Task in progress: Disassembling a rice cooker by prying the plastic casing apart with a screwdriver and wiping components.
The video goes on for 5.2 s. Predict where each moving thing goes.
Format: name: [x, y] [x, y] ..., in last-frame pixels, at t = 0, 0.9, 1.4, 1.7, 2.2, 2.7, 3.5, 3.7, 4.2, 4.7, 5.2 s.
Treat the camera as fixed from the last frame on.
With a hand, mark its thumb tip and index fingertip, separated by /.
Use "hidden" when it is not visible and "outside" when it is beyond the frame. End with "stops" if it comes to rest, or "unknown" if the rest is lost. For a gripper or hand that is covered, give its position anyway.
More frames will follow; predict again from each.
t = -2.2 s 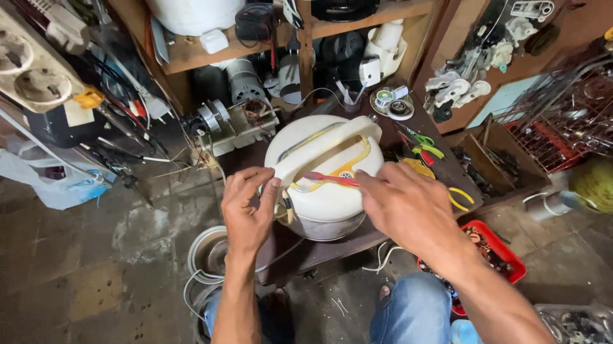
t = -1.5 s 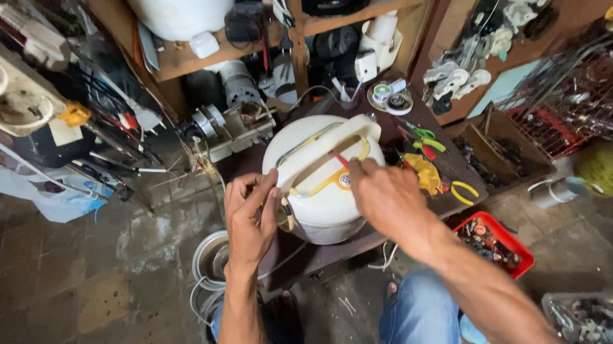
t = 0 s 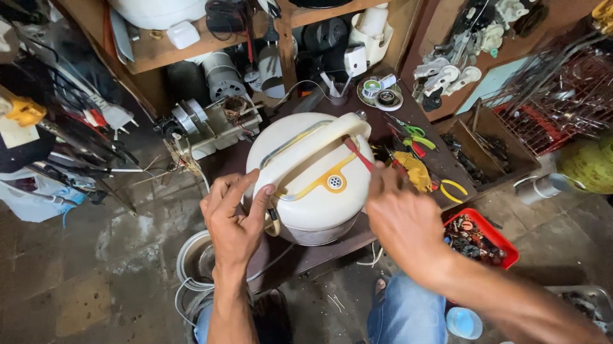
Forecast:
red toothbrush: [367, 163] [366, 157] [344, 163] [295, 194] [304, 197] [351, 173] [340, 172] [347, 154] [329, 163] [367, 158] [313, 177]
right hand: [385, 194]/[383, 168] [385, 191]/[380, 165] [356, 191]/[350, 184] [304, 224]/[304, 208] [325, 213]/[322, 212] [375, 206]/[365, 175] [360, 195]/[356, 190] [368, 184]/[366, 176] [346, 174]/[321, 163] [383, 193]/[382, 162] [328, 206]/[321, 186]

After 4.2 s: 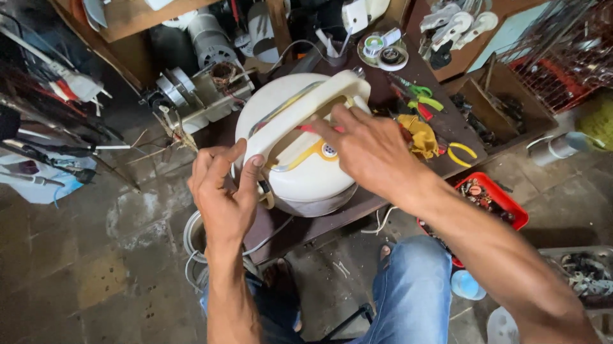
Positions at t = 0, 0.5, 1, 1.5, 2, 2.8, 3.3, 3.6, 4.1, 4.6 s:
red toothbrush: [321, 129] [363, 122] [305, 146] [315, 164] [367, 120] [366, 116] [354, 113] [291, 156] [310, 154] [328, 147]
right hand: [340, 140]/[313, 129] [381, 160]/[380, 126] [322, 176]/[314, 155] [343, 169]/[343, 182] [401, 147]/[386, 135] [401, 161]/[404, 164] [369, 147]/[371, 148] [312, 190]/[299, 172] [340, 188]/[324, 164] [358, 183]/[346, 163]

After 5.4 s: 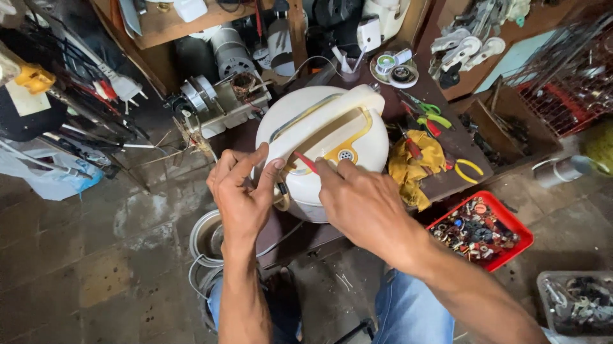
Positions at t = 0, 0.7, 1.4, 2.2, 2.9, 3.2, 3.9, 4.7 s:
red toothbrush: [310, 165] [367, 123] [376, 129] [326, 174] [378, 144] [317, 185] [306, 170] [369, 130]
right hand: [330, 186]/[322, 169] [385, 156]/[379, 128] [392, 156]/[390, 136] [353, 184]/[342, 190] [384, 188]/[381, 168] [347, 214]/[335, 181] [329, 203]/[323, 176] [391, 161]/[386, 132]

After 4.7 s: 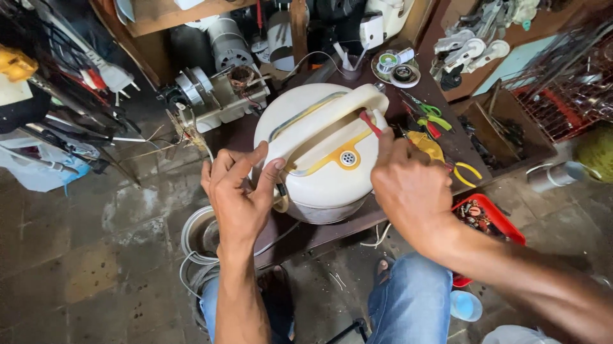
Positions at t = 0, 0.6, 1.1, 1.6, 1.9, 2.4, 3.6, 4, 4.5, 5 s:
red toothbrush: [374, 130] [385, 133] [321, 185] [366, 125] [309, 164] [297, 172] [308, 169] [319, 169] [344, 157] [332, 147]
left hand: [281, 162]/[264, 142] [283, 163]/[265, 143] [282, 162]/[269, 148] [281, 159]/[264, 141] [281, 160]/[264, 142] [282, 159]/[265, 141] [245, 160]/[265, 140] [204, 201]/[230, 171] [198, 235]/[218, 222] [197, 234]/[219, 223]
right hand: [395, 163]/[391, 132] [407, 168]/[404, 141] [351, 213]/[335, 179] [381, 163]/[382, 153] [324, 202]/[324, 191] [313, 202]/[315, 186] [333, 194]/[322, 178] [349, 196]/[342, 188] [373, 183]/[362, 170] [381, 155]/[339, 138]

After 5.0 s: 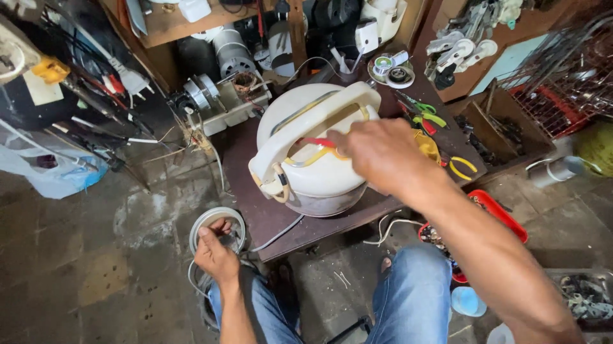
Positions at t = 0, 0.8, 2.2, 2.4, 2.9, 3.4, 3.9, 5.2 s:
red toothbrush: [324, 143] [306, 159] [328, 164] [344, 148] [330, 129] [373, 137] [363, 115] [374, 173]
right hand: [369, 148]/[330, 136] [342, 179]/[321, 180] [393, 164]/[345, 165] [397, 144]/[356, 137] [377, 133]/[330, 115] [385, 168]/[393, 149] [397, 139]/[399, 157] [380, 202]/[381, 171]

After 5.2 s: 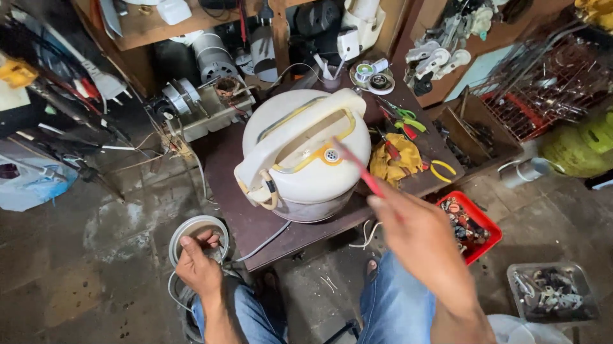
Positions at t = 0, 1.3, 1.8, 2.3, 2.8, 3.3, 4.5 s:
red toothbrush: [366, 177] [380, 186] stops
yellow cloth: [395, 160] [398, 159] [428, 127] [416, 226] [369, 232] [348, 275] [343, 288]
left hand: [183, 239]/[209, 232] [187, 234]/[212, 230] [184, 244]/[210, 233] [408, 247]/[388, 223] [347, 241]/[345, 241] [331, 269]/[327, 266] [320, 259]/[315, 245]
right hand: [373, 207]/[372, 175] [422, 137]/[422, 133] [470, 102]/[459, 96] [409, 210]/[411, 183] [433, 211]/[403, 177] [367, 268]/[352, 256] [357, 315]/[352, 272]

